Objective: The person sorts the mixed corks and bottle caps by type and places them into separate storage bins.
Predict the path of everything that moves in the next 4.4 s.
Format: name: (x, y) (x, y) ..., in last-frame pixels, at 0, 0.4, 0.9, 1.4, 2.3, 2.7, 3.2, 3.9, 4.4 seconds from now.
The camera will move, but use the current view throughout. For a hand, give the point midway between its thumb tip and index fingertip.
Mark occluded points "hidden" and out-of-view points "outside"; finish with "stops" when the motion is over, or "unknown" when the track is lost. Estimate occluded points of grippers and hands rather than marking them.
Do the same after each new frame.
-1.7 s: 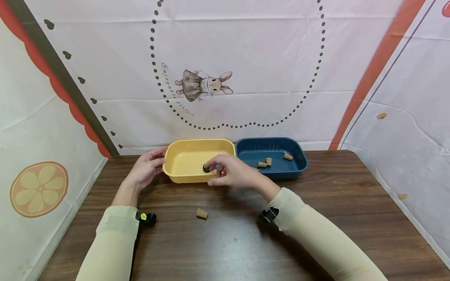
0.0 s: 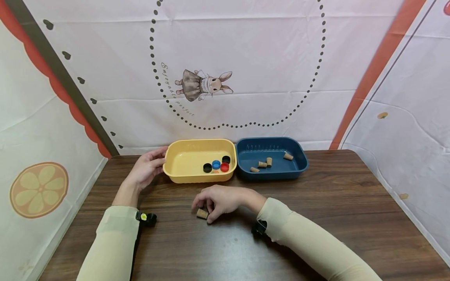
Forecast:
tan cork: (202, 214) (203, 214) (206, 209) (215, 203) (245, 167) (252, 155) (256, 149) (254, 156) (254, 156)
right hand: (197, 217) (198, 217) (202, 213) (211, 206) (242, 169) (250, 158) (252, 150) (254, 149) (257, 149)

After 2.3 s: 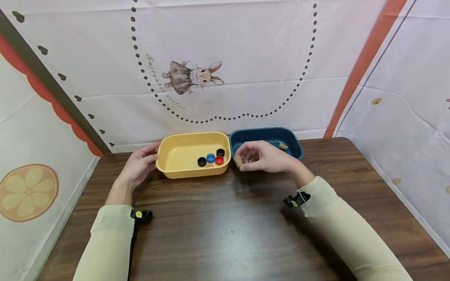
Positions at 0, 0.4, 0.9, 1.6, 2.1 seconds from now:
tan cork: (238, 161) (245, 148) (249, 141) (248, 149) (248, 149)
right hand: (235, 163) (243, 151) (246, 143) (247, 141) (250, 141)

